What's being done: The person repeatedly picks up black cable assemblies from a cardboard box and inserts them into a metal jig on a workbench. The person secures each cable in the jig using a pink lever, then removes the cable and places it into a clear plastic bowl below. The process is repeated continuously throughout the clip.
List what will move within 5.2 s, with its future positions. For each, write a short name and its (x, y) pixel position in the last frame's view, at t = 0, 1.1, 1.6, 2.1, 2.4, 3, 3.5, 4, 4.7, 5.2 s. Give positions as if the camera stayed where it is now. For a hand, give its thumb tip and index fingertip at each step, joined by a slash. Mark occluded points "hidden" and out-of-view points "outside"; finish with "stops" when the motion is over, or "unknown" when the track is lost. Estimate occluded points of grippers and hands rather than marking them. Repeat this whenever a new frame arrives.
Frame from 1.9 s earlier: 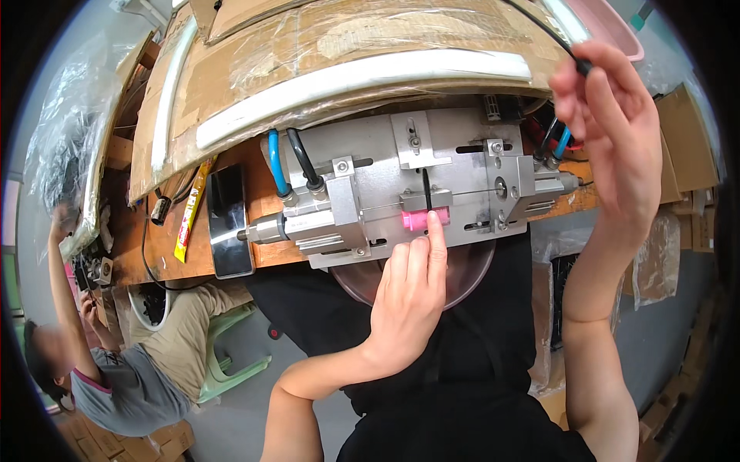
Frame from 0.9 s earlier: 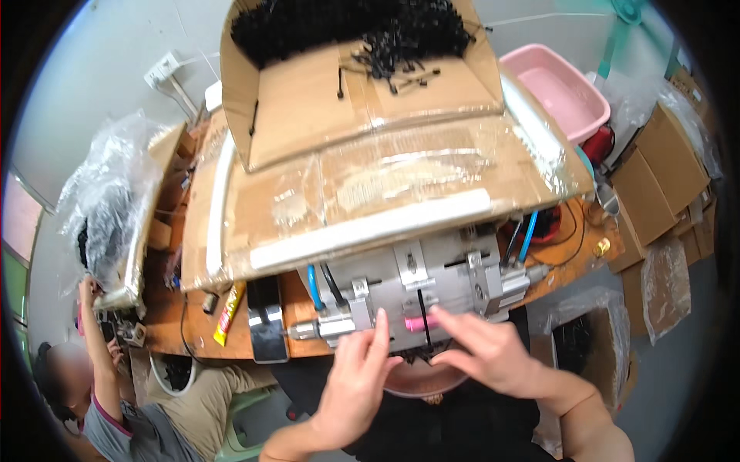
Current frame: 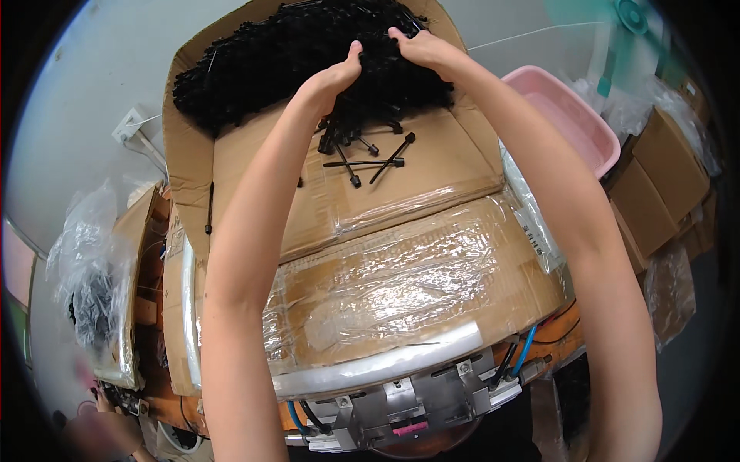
bunch of black cables: (379, 75) (355, 128) (327, 186) stops
black cable assembly: hidden hidden hidden hidden hidden (319, 327) (191, 242) (405, 415) (415, 418) hidden
black cable assembly: hidden hidden hidden hidden hidden (362, 286) (447, 289) (558, 287) (440, 418) (411, 428)
left hand: (366, 44)/(346, 73) (324, 94)/(324, 117) (284, 154)/(296, 155) (228, 185)/(236, 177) (276, 316)/(275, 301) (286, 348)/(288, 335) (172, 287)/(188, 261) (409, 448)/(410, 421) outside/(396, 433) (343, 455)/(338, 431)
right hand: (384, 31)/(411, 39) (348, 77)/(387, 72) (319, 131)/(356, 116) (402, 130)/(421, 129) (363, 281)/(370, 268) (391, 284)/(372, 276) (447, 142)/(412, 147) (608, 321)/(574, 284) (442, 445)/(435, 428) (423, 447)/(410, 426)

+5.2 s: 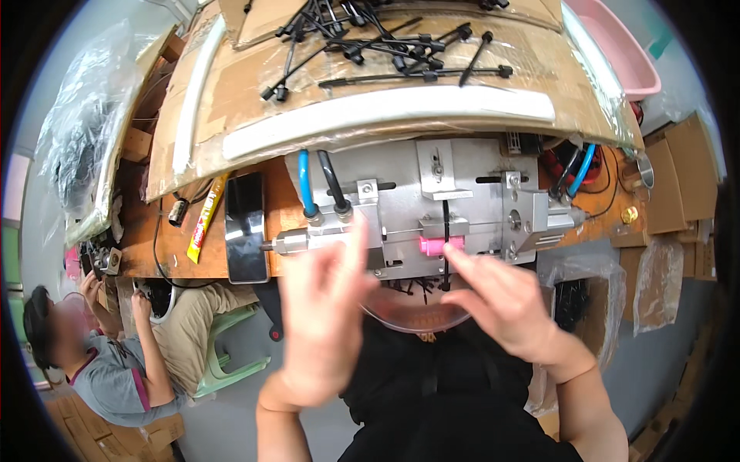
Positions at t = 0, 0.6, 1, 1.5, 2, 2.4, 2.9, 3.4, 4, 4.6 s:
black cable assembly: (294, 69) (258, 70) (435, 233) (433, 231) hidden hidden hidden hidden hidden hidden
black cable assembly: hidden hidden hidden (531, 193) (445, 239) (445, 244) hidden hidden hidden hidden
black cable assembly: (289, 60) (289, 60) (289, 60) (289, 60) (289, 61) (249, 67) (438, 234) (449, 230) hidden hidden
left hand: (347, 277)/(358, 212) (246, 110)/(255, 73) (424, 296)/(436, 247) (429, 284)/(438, 228) (278, 103)/(284, 94) (246, 125)/(252, 70) (426, 296)/(440, 245) (438, 286)/(450, 233) (435, 75)/(407, 64) (239, 38)/(271, 24)
right hand: (451, 283)/(452, 230) (364, 32)/(364, 30) unknown

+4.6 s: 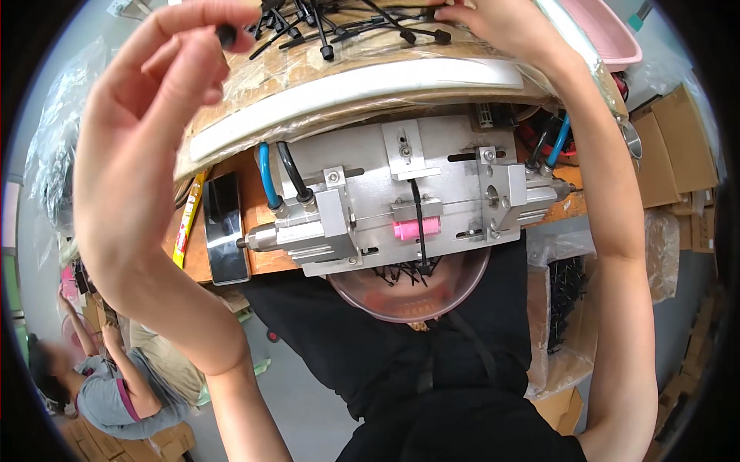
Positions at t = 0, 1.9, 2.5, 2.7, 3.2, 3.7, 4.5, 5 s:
black cable assembly: hidden (282, 43) (411, 224) (419, 216) (426, 228) hidden hidden hidden
black cable assembly: hidden (319, 26) (389, 117) (410, 150) (453, 227) (420, 218) hidden hidden
black cable assembly: hidden hidden hidden hidden hidden (348, 33) (418, 217) (422, 227)
left hand: (185, 44)/(218, 26) (276, 69)/(274, 61) (412, 285)/(411, 229) (430, 273)/(424, 220) (380, 106)/(389, 64) (330, 46)/(333, 36) (414, 277)/(422, 222) (398, 101)/(406, 66)
right hand: (438, 7)/outside (337, 21)/(357, 8) outside outside (451, 277)/(457, 232) (430, 276)/(418, 224) (412, 11)/(403, 8) (537, 167)/(539, 135)

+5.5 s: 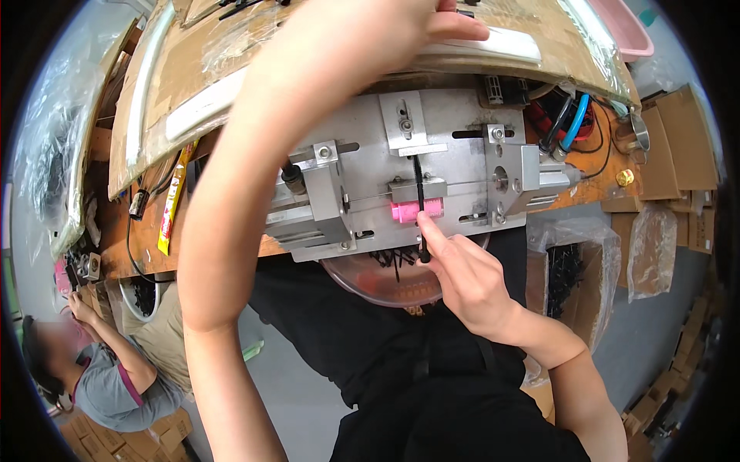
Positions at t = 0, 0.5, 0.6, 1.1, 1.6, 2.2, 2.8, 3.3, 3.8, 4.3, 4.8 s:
black cable assembly: (421, 206) (433, 226) hidden hidden hidden hidden hidden hidden hidden hidden hidden
black cable assembly: hidden (388, 181) (400, 206) (410, 196) hidden hidden hidden hidden hidden hidden hidden
black cable assembly: hidden hidden hidden (510, 205) (425, 202) (419, 207) hidden hidden hidden hidden hidden
black cable assembly: hidden (352, 9) (352, 9) (352, 9) (328, 19) (301, 32) (400, 194) (411, 195) hidden hidden hidden
black cable assembly: hidden hidden hidden hidden hidden outside (558, 4) (530, 145) (420, 204) hidden hidden
left hand: (470, 18)/(433, 13) (377, 268)/(400, 216) (396, 288)/(412, 226) (401, 251)/(420, 188) (441, 5)/(379, 9) (292, 33)/(284, 21) (388, 268)/(402, 220) (406, 264)/(415, 206) (406, 323)/(413, 283) (411, 312)/(415, 299) unknown
right hand: (432, 260)/(423, 213) outside outside (491, 236)/(498, 195) (431, 264)/(422, 207) outside (586, 15)/(548, 2) (524, 221)/(538, 191) (422, 259)/(422, 214) outside outside

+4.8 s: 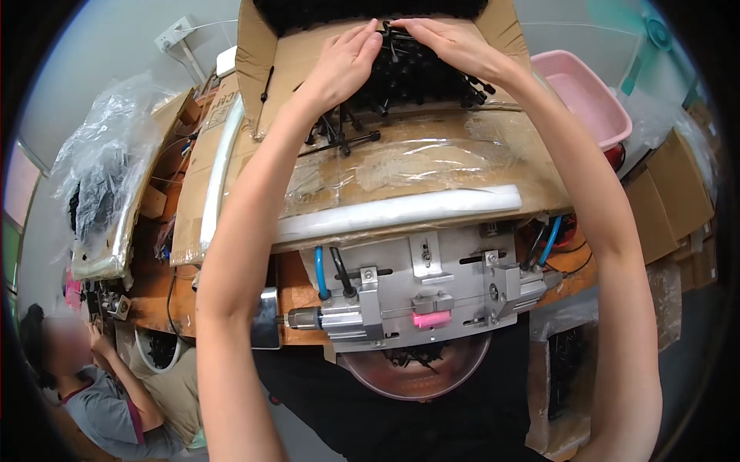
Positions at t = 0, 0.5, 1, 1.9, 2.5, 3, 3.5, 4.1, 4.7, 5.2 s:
bunch of black cables: (399, 75) (411, 102) (415, 108) stops
black cable assembly: hidden hidden hidden hidden hidden hidden (390, 200) (436, 307) (435, 306) hidden
black cable assembly: hidden hidden hidden (466, 115) (502, 110) (541, 107) (586, 107) (617, 151) (529, 293) (442, 311)
left hand: (389, 40)/(380, 17) (393, 92)/(394, 47) (399, 95)/(415, 62) (393, 162)/(416, 129) (450, 171)/(454, 156) (510, 175)/(486, 159) (396, 208)/(388, 198) (431, 353)/(438, 318) (421, 345)/(433, 304) (342, 196)/(343, 164)
right hand: (411, 30)/(398, 24) (433, 62)/(406, 43) (540, 104)/(529, 85) (504, 111)/(503, 100) (539, 96)/(539, 91) (568, 98)/(570, 79) (596, 119)/(585, 115) (627, 176)/(614, 157) (505, 322)/(522, 287) (440, 355)/(443, 312)

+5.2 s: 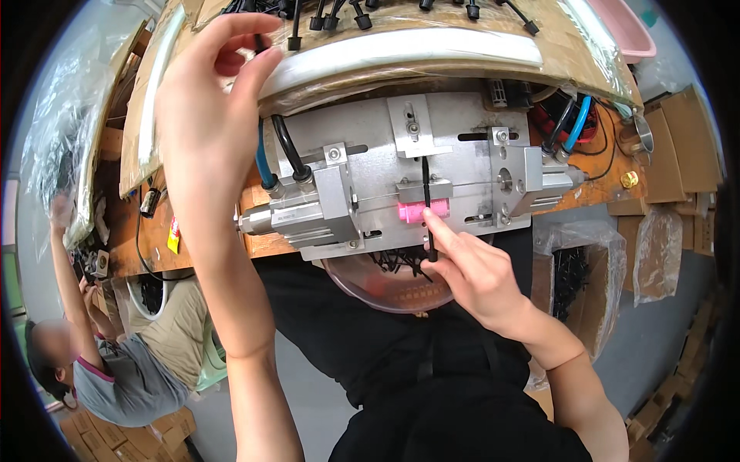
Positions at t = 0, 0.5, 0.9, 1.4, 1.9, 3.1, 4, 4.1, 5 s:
black cable assembly: (257, 35) (423, 195) (427, 207) hidden hidden hidden hidden hidden hidden
black cable assembly: hidden (511, 7) (576, 13) (425, 209) (422, 209) hidden hidden hidden hidden
black cable assembly: hidden hidden hidden (319, 18) (408, 197) hidden hidden hidden hidden
black cable assembly: hidden hidden hidden hidden hidden outside (356, 129) (411, 202) hidden
black cable assembly: hidden hidden hidden hidden hidden outside hidden hidden (426, 207)
left hand: (270, 59)/(270, 23) (434, 258)/(427, 201) (398, 176)/(407, 115) (338, 22)/(335, 14) (403, 269)/(407, 207) outside (368, 232)/(365, 146) (410, 273)/(409, 210) (347, 19)/(331, 8)
right hand: (429, 264)/(428, 206) (528, 19)/(522, 3) (618, 44)/(602, 27) (431, 263)/(432, 217) (451, 266)/(467, 204) outside unknown

